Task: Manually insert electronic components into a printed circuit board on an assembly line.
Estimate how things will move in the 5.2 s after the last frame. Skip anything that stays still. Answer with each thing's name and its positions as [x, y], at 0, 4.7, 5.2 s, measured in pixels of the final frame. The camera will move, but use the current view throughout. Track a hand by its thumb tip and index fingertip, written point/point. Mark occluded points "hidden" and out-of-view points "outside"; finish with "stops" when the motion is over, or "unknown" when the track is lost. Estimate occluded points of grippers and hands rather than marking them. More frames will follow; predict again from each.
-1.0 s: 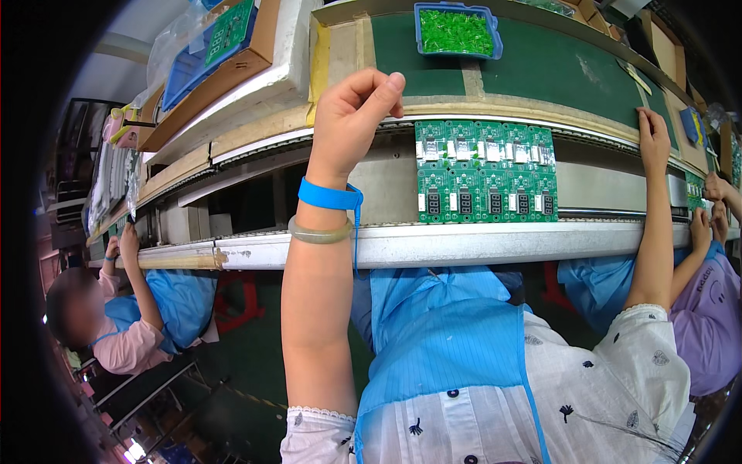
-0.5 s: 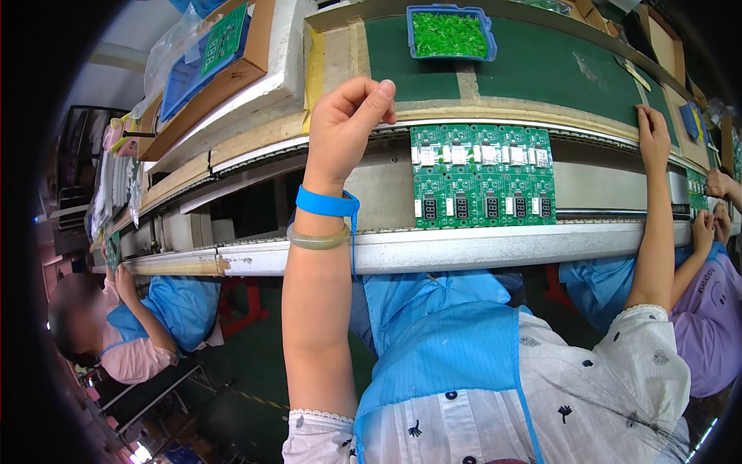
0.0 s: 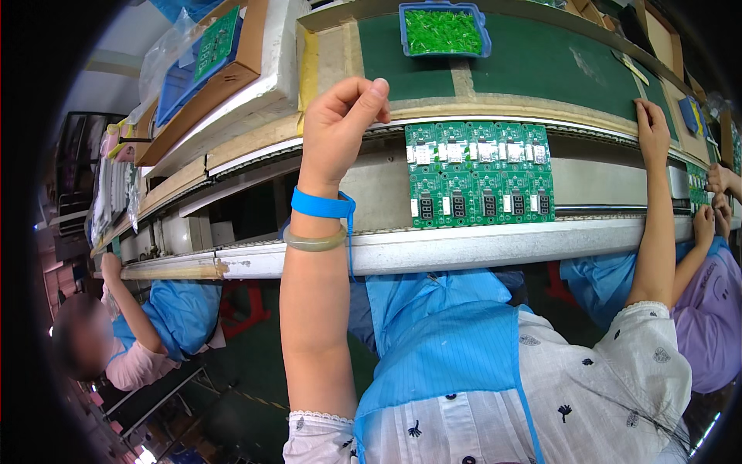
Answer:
left hand: [385, 84]/[385, 109] [415, 94]/[409, 113] [397, 92]/[394, 112]

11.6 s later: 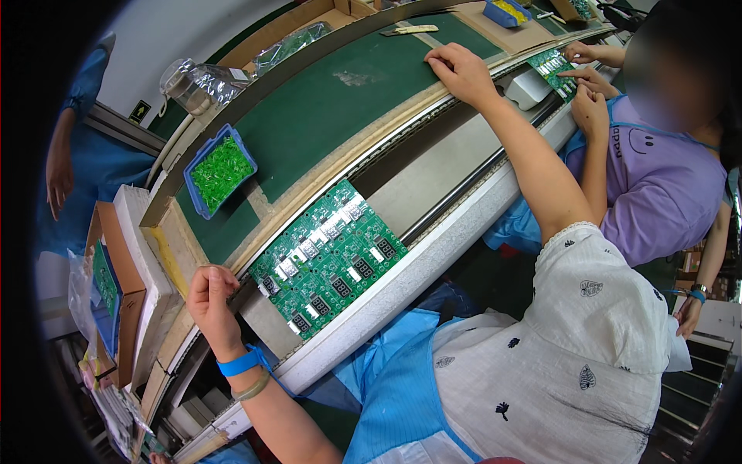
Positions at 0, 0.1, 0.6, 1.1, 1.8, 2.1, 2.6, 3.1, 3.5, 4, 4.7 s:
small green LED: hidden hidden hidden hidden hidden hidden hidden [284, 198] [287, 209] [314, 229] [313, 232]
small green LED: hidden hidden hidden hidden hidden hidden hidden [252, 224] [258, 231] [258, 238] [258, 239]
left hand: [214, 269]/[225, 281] [214, 269]/[225, 281] [213, 269]/[226, 282] [219, 266]/[230, 274] [206, 182]/[202, 173] [213, 179]/[208, 174] [198, 170]/[196, 166] [245, 232]/[247, 216] [255, 243]/[252, 225] [254, 246]/[252, 232] [253, 246]/[252, 235]

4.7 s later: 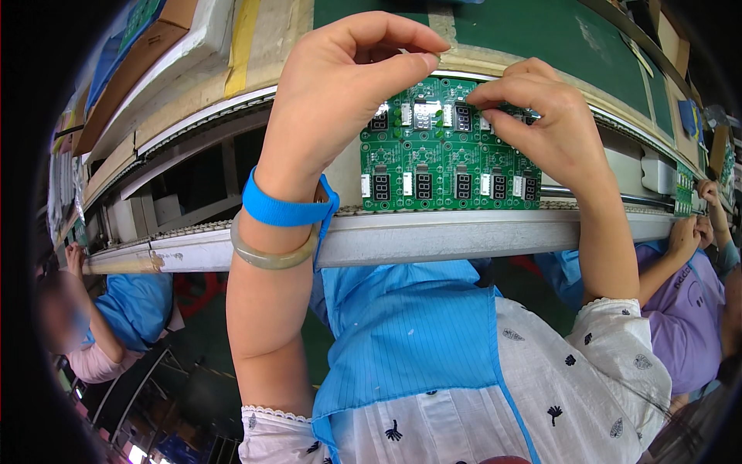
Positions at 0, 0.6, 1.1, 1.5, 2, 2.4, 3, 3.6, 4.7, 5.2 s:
small green LED: [479, 109] [471, 111] [476, 100] [488, 92] [481, 113] [480, 112] [477, 115] [471, 79] [483, 95] [488, 125]
small green LED: [443, 56] [442, 52] [444, 49] [443, 43] [451, 36] [449, 40] [450, 42] hidden hidden hidden
left hand: [433, 57]/[435, 46] [431, 55]/[436, 42] [434, 50]/[438, 39] [434, 43]/[437, 34] [439, 40]/[440, 34] [437, 37]/[440, 29] [442, 42]/[441, 33] [453, 74]/[461, 40] [475, 93]/[473, 95] [461, 61]/[463, 68]
right hand: [497, 114]/[480, 98] [496, 118]/[482, 106] [502, 110]/[485, 91] [505, 96]/[494, 82] [494, 113]/[495, 103] [497, 112]/[497, 101] [494, 116]/[494, 107] [495, 86]/[482, 68] [498, 101]/[498, 89] [506, 126]/[506, 115]

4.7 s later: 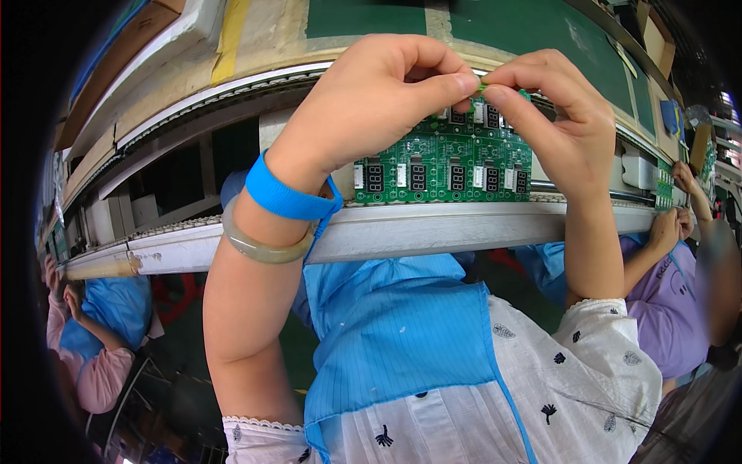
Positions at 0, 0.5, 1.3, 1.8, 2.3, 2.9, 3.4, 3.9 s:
small green LED: [481, 87] [481, 118] stops
left hand: [474, 85]/[469, 88] [460, 53]/[460, 61] [467, 45]/[460, 70] [469, 44]/[459, 72] [471, 44]/[457, 72] [466, 40]/[459, 68] [444, 36]/[447, 48] [443, 34]/[448, 40]
right hand: [494, 94]/[495, 82] [498, 120]/[498, 109] [492, 122]/[489, 111] [493, 119]/[491, 107] [493, 119]/[490, 108] [498, 105]/[497, 92] outside outside

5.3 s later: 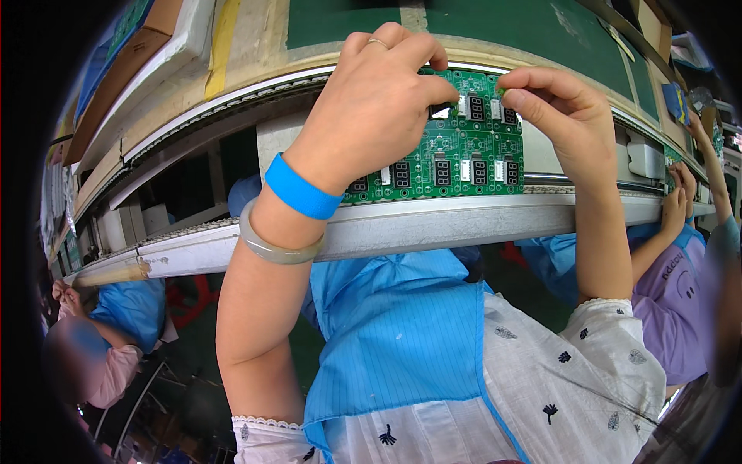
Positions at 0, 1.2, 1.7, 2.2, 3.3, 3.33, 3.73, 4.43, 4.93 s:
small green LED: [501, 92] [445, 117] [443, 116] [442, 115] [444, 109] [444, 109] hidden hidden hidden
left hand: [411, 96]/[447, 93] [410, 72]/[428, 67] unknown
right hand: [512, 99]/[502, 80] [473, 126]/[463, 108] [478, 124]/[462, 102] [474, 123]/[461, 101] [495, 45]/[492, 20] [493, 21]/outside outside outside [506, 6]/outside

